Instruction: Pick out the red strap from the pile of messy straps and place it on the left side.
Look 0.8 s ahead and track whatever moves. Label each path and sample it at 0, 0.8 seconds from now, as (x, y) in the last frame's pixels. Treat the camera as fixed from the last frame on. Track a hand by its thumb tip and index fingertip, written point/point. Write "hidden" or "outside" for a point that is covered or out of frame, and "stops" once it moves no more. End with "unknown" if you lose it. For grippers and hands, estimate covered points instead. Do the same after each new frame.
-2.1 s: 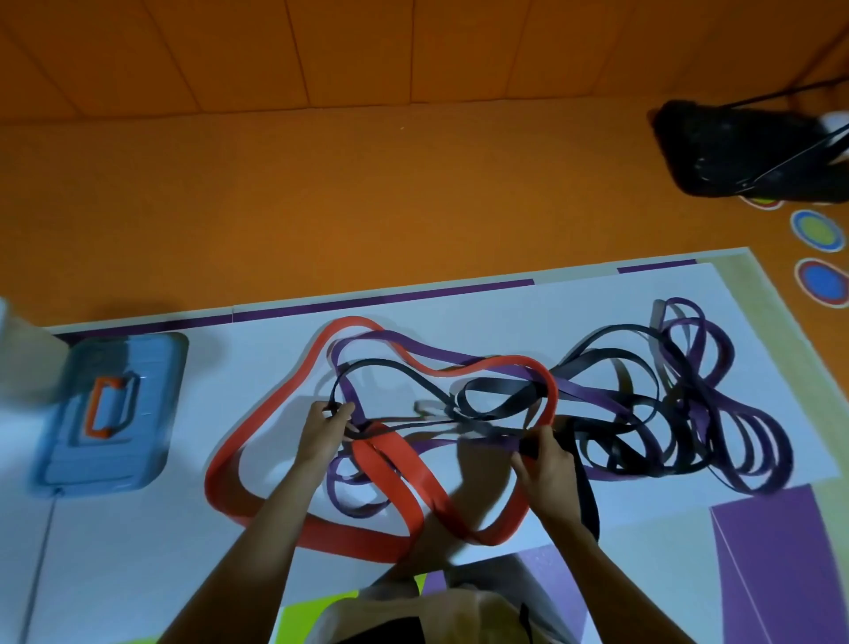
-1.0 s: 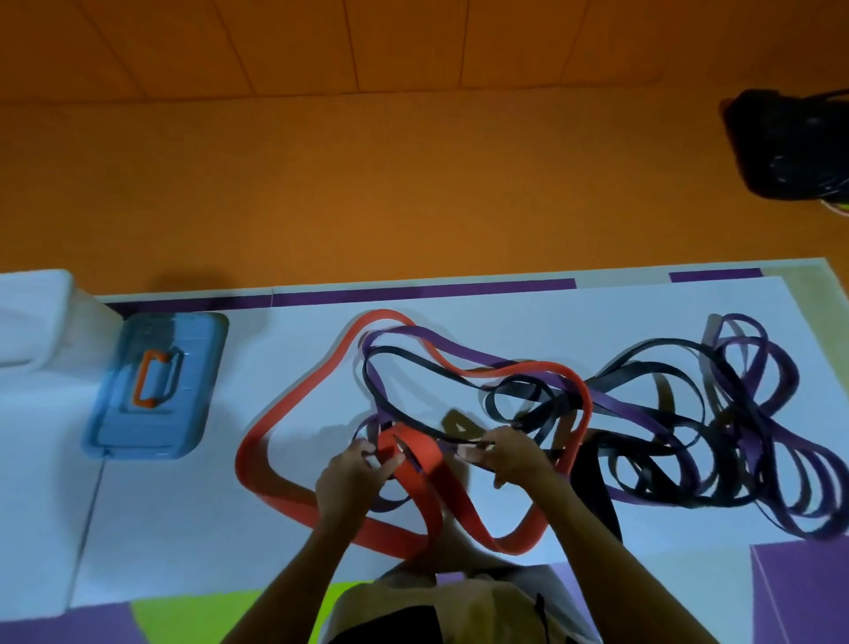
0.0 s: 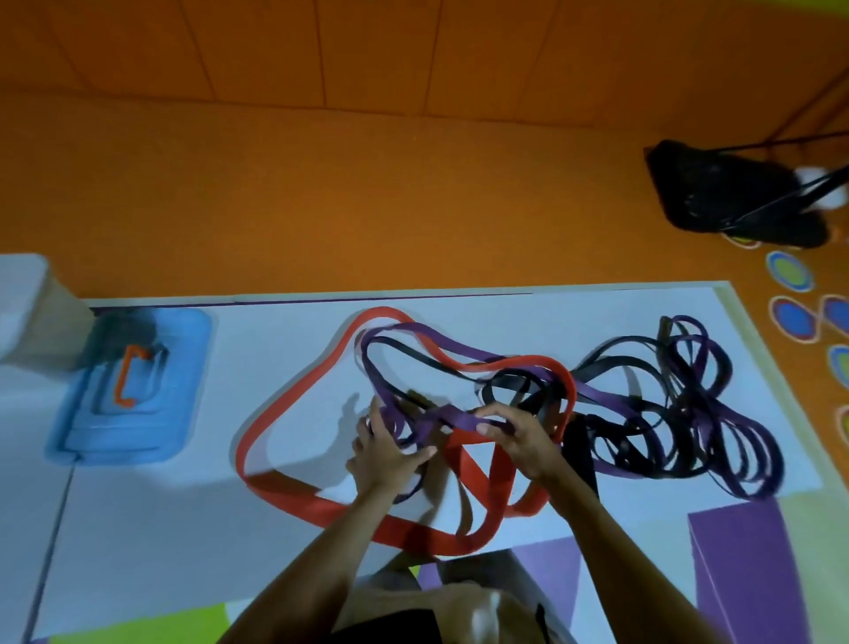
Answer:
purple strap: (424, 414) (381, 370)
left hand: (435, 444)/(376, 402) (336, 363)/(354, 340)
right hand: (476, 423)/(471, 423) (456, 416)/(453, 412)

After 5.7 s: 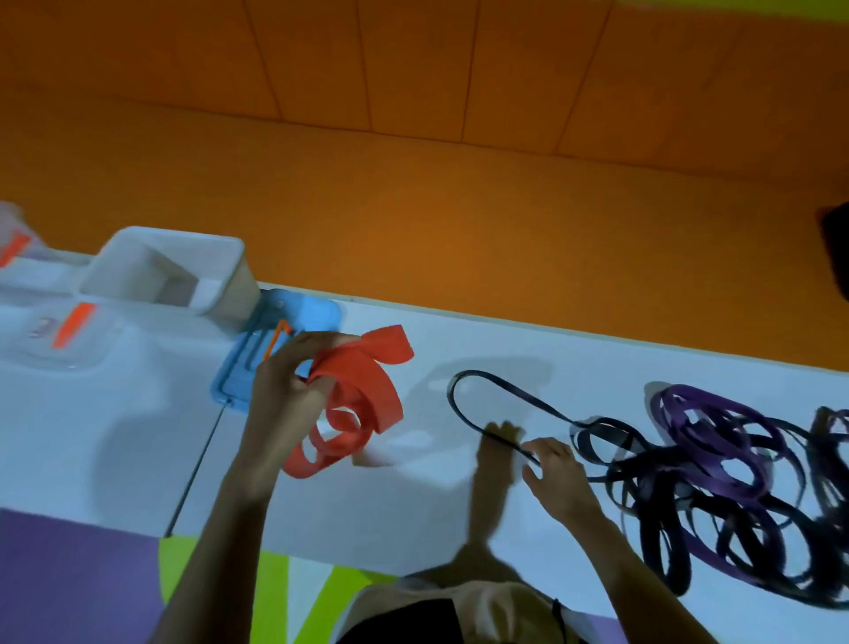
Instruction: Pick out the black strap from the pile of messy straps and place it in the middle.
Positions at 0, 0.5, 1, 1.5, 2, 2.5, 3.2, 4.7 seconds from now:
purple strap: (714, 436) (714, 436) (714, 436) (714, 436) (728, 432) (734, 434) (681, 411) (662, 418)
black strap: (637, 471) (647, 476) (647, 476) (647, 476) (676, 479) (724, 486) (668, 479) (641, 485)
right hand: (526, 470)/(524, 452) (554, 494)/(555, 479) (575, 506)/(570, 484) (670, 533)/(666, 505) (736, 485)/(727, 469) (759, 501)/(774, 468) (794, 514)/(800, 506) (705, 442)/(756, 414)

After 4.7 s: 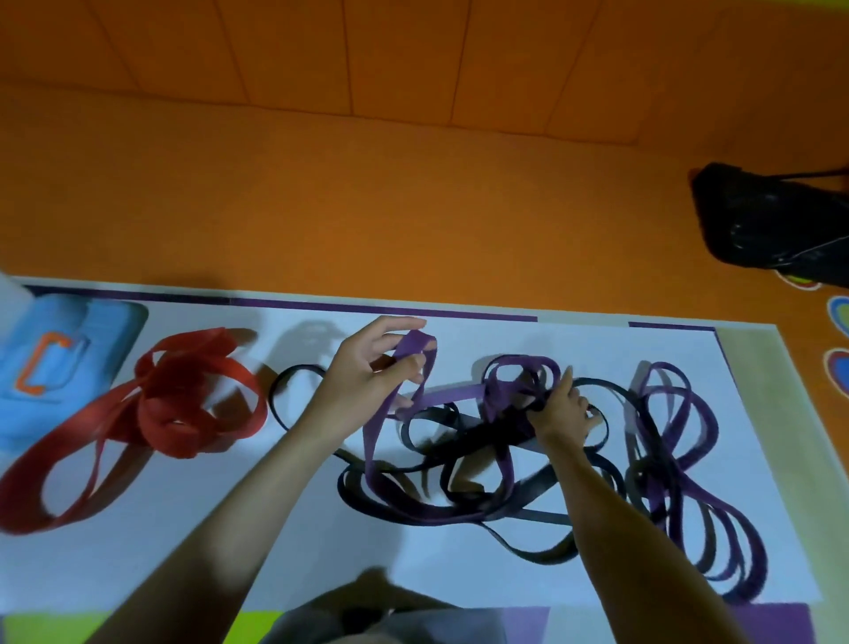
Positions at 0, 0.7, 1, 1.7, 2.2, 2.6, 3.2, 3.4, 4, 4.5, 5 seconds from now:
purple strap: (458, 396) (503, 429) (610, 424) (714, 437) (680, 427) (711, 428) (736, 411) (688, 430) outside outside hidden
purple strap: (687, 478) (687, 478) (687, 478) (687, 478) (680, 472) (732, 481) outside (815, 388) outside hidden hidden
left hand: (420, 357)/(425, 326) (441, 364)/(455, 342) (602, 387)/(633, 356) (731, 410)/(743, 364) (694, 411)/(691, 356) (741, 412)/(722, 352) (784, 395)/(780, 314) (731, 402)/(743, 300) outside unknown
right hand: (528, 410)/(572, 376) (571, 422)/(565, 413) (719, 416)/(703, 389) outside/(820, 448) (669, 542)/(684, 496) (762, 498)/(767, 497) outside (848, 361)/outside outside unknown

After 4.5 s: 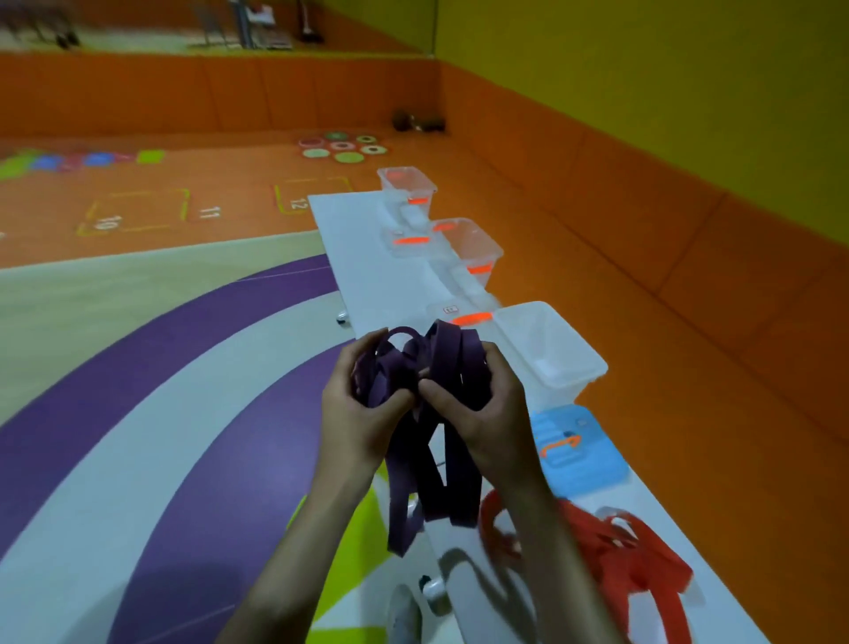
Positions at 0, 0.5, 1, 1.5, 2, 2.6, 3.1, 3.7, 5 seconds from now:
purple strap: (398, 412) (350, 271) (345, 210) (371, 221) (380, 269) (375, 254) (387, 253) (394, 278) (397, 279)
purple strap: (458, 398) (389, 249) (362, 187) (382, 210) (402, 255) (392, 266) (383, 275) (381, 285) (386, 285)
left hand: (403, 395)/(386, 335) (351, 248)/(341, 207) (338, 178)/(339, 151) (370, 196)/(379, 174) (383, 245)/(396, 236) (383, 219)/(392, 224) (397, 219)/(409, 210) (395, 248)/(411, 245) (414, 246)/(416, 249)
right hand: (425, 382)/(447, 358) (367, 236)/(382, 227) (347, 172)/(360, 169) (376, 196)/(386, 194) (384, 253)/(397, 254) (370, 261)/(387, 263) (364, 268)/(385, 274) (395, 276)/(387, 289) (403, 281)/(412, 281)

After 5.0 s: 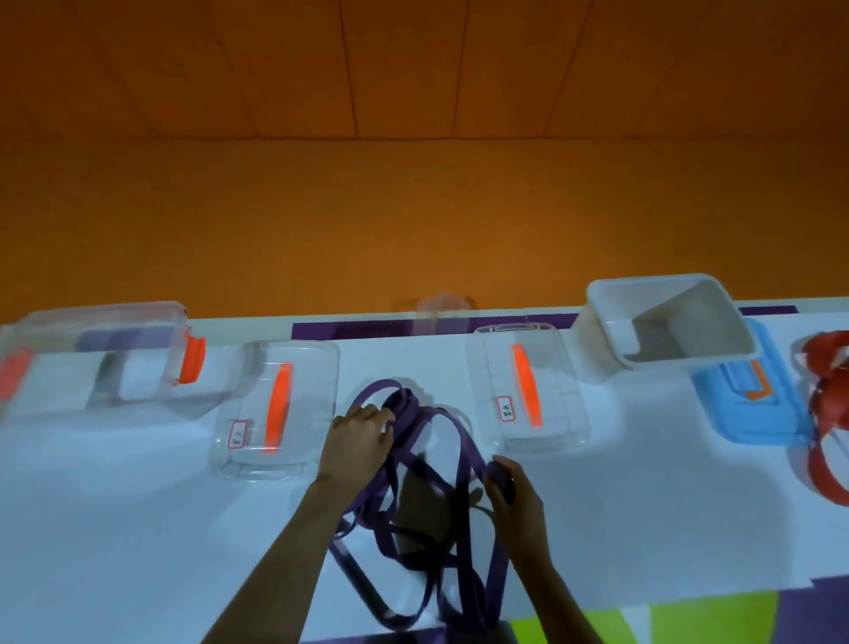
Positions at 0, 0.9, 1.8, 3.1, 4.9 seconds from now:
left hand: (383, 428)/(386, 424) (342, 541)/(348, 525) outside outside (446, 225)/(453, 225)
right hand: (488, 486)/(493, 466) (440, 537)/(429, 513) outside outside (449, 284)/(461, 289)

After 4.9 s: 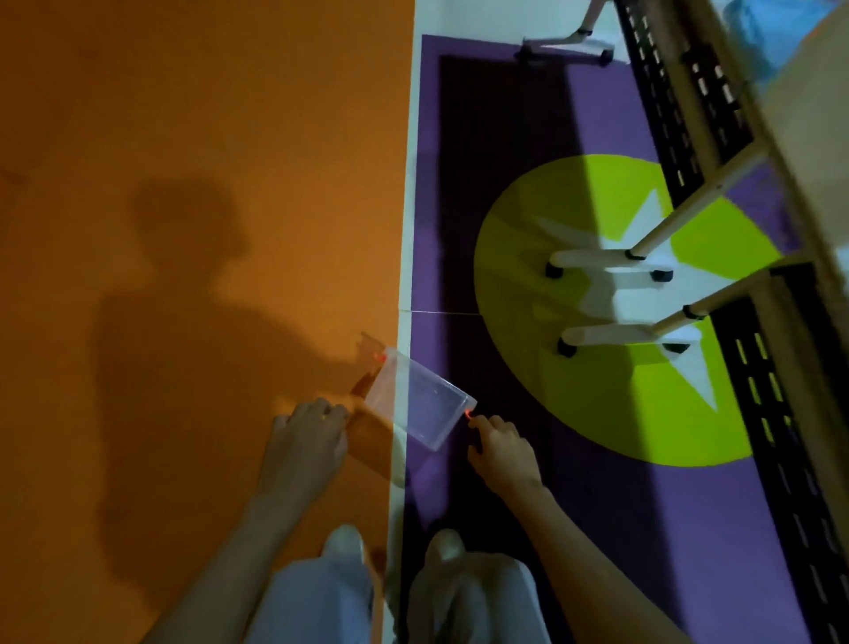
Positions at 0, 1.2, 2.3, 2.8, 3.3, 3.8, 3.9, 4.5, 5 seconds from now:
clear plastic box with orange latches: (419, 400) (587, 335) outside outside outside outside outside outside outside
left hand: (337, 439)/(338, 422) (482, 238)/(484, 181) outside outside outside outside outside outside outside
right hand: (473, 447)/(474, 421) (685, 500)/(704, 520) outside outside outside outside outside outside outside

